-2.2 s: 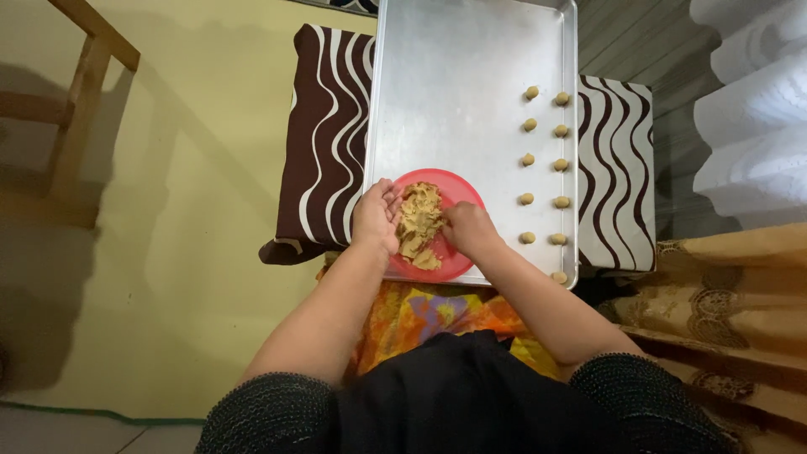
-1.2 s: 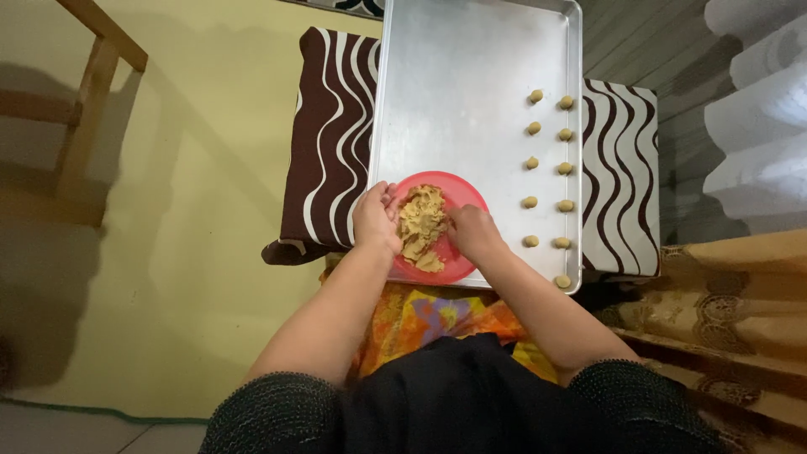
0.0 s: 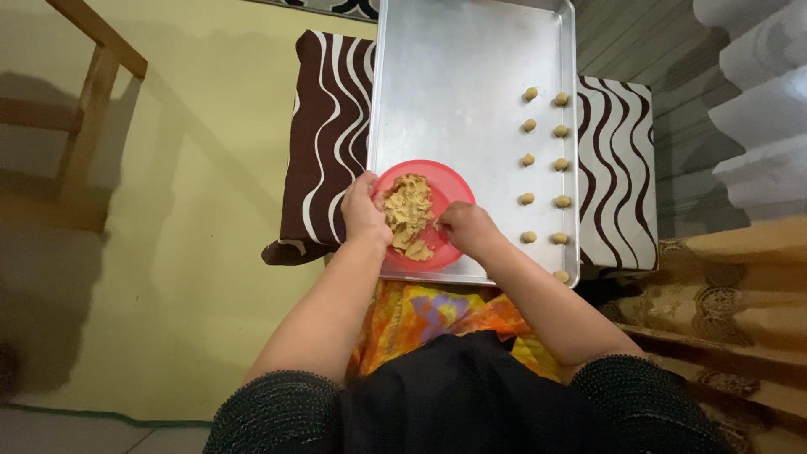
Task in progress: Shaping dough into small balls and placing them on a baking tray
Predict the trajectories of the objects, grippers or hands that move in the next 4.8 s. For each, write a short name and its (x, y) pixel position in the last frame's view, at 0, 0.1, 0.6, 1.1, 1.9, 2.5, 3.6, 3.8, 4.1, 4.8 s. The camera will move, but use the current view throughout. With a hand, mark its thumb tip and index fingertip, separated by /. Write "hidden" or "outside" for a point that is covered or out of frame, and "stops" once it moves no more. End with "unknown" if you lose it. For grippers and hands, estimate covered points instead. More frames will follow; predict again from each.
left hand: (373, 171)/(369, 177) (373, 173)/(370, 177) (378, 177)/(376, 173) (382, 176)/(377, 173) (404, 177)/(412, 188) (392, 183)/(439, 189) (384, 180)/(441, 201) (373, 184)/(439, 188) (407, 242)/(434, 194) (392, 186)/(437, 204)
right hand: (446, 228)/(444, 224) (442, 224)/(445, 219) (438, 230)/(440, 226) (445, 223)/(452, 218) (429, 217)/(437, 205) (396, 273)/(395, 203) (412, 219)/(444, 167) (395, 292)/(410, 206) (411, 248)/(440, 180) (408, 281)/(425, 201)

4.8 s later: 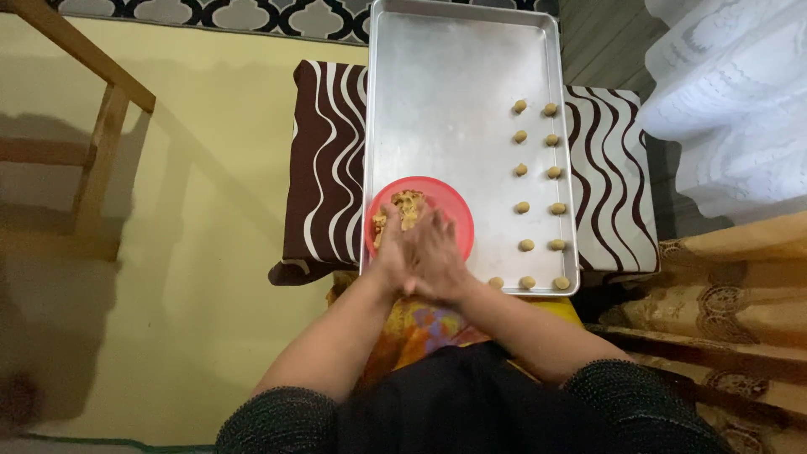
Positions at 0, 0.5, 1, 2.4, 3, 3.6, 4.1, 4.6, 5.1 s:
small dough ball: hidden (424, 254) hidden hidden hidden (416, 239) (403, 232) (391, 226) (418, 237)
left hand: (378, 204)/(424, 219) (373, 212)/(427, 216) (380, 208)/(434, 209) (383, 248)/(421, 203) (385, 265)/(408, 219) (373, 199)/(430, 202) (409, 207)/(437, 216) (375, 185)/(400, 187) (375, 196)/(422, 205)
right hand: (399, 296)/(412, 217) (406, 270)/(425, 206) (411, 257)/(430, 201) (405, 260)/(423, 196) (402, 281)/(420, 212) (438, 226)/(441, 209) (411, 247)/(411, 242) (445, 217)/(441, 212) (421, 218)/(428, 177)

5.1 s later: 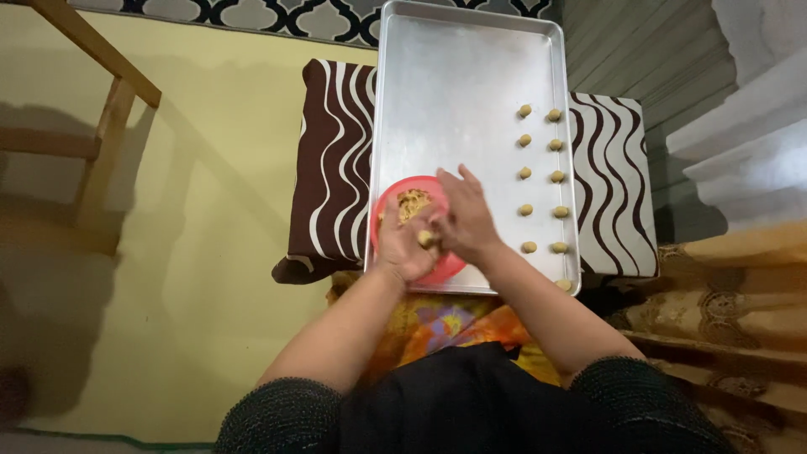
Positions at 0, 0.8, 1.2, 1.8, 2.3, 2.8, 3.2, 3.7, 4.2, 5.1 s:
small dough ball: (425, 237) hidden hidden (435, 259) hidden hidden hidden hidden hidden hidden
left hand: (383, 195)/(429, 205) (390, 203)/(434, 204) (393, 208)/(443, 207) (388, 197)/(452, 197) (393, 209)/(445, 219) (388, 204)/(454, 201) (387, 205)/(449, 211) (393, 210)/(456, 215) (402, 208)/(455, 209) (405, 247)/(424, 220)
right hand: (429, 217)/(437, 177) (402, 285)/(415, 215) (406, 295)/(433, 214) (417, 263)/(444, 206) (418, 271)/(449, 201) (421, 266)/(446, 202) (407, 299)/(426, 222) (409, 303)/(425, 233) (410, 295)/(426, 230) (410, 282)/(425, 219)

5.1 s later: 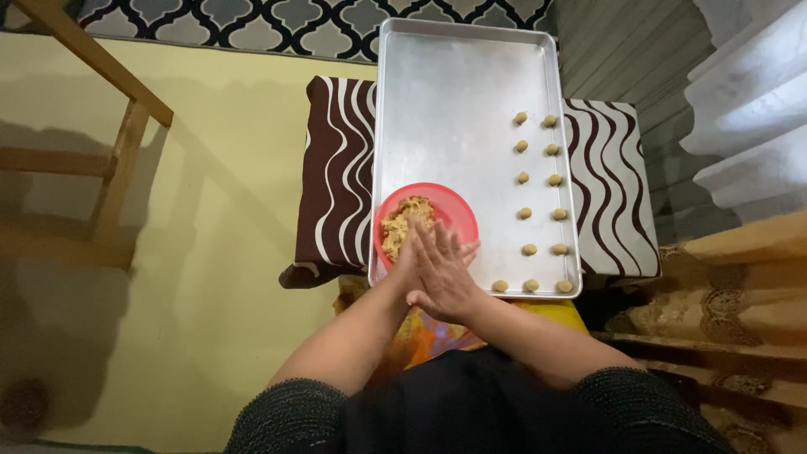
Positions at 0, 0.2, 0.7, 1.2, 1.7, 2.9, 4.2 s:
left hand: (405, 253)/(424, 226) (400, 207)/(457, 217) (396, 214)/(463, 229) (411, 225)/(459, 223) (410, 240)/(458, 227) (390, 212)/(443, 208) (409, 218)/(445, 217)
right hand: (411, 288)/(424, 225) (422, 274)/(439, 216) (425, 256)/(446, 195) (421, 259)/(451, 195) (419, 260)/(445, 195) (407, 290)/(419, 225) (406, 274)/(420, 214)

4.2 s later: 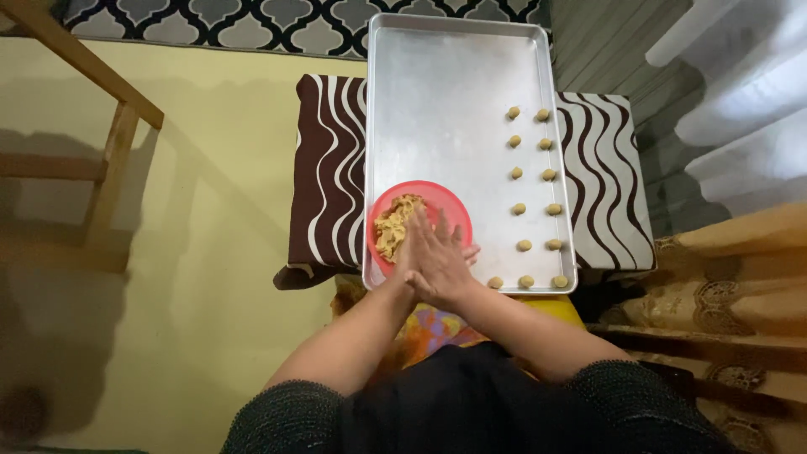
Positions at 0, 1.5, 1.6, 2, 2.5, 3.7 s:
left hand: (401, 217)/(437, 215) (430, 233)/(468, 229) (469, 254)/(453, 211) (402, 218)/(454, 221) (405, 206)/(464, 221) (411, 222)/(475, 238)
right hand: (399, 274)/(412, 213) (411, 265)/(435, 200) (400, 286)/(416, 220) (411, 266)/(437, 200) (411, 265)/(427, 202) (432, 284)/(449, 217)

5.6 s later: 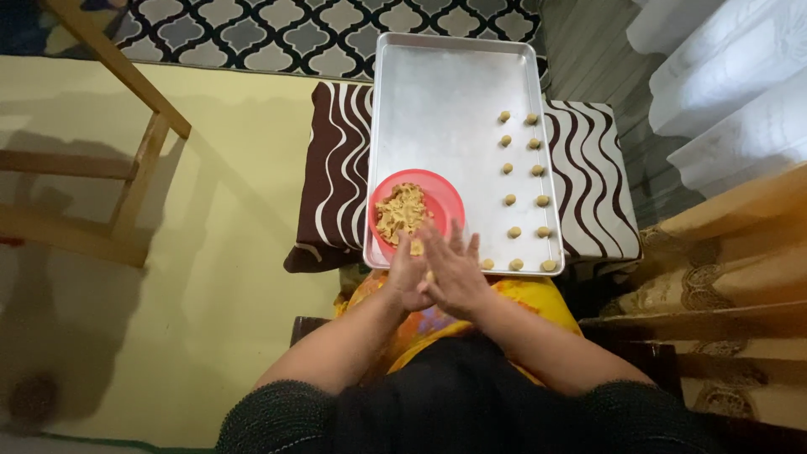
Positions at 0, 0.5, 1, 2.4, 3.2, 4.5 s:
left hand: (395, 229)/(452, 235) (389, 223)/(440, 233) (404, 229)/(459, 239) (401, 251)/(403, 223) (405, 213)/(445, 220) (400, 192)/(444, 191)
right hand: (413, 290)/(422, 226) (405, 296)/(417, 230) (416, 290)/(430, 224) (404, 278)/(412, 215) (403, 253)/(419, 194) (403, 242)/(422, 192)

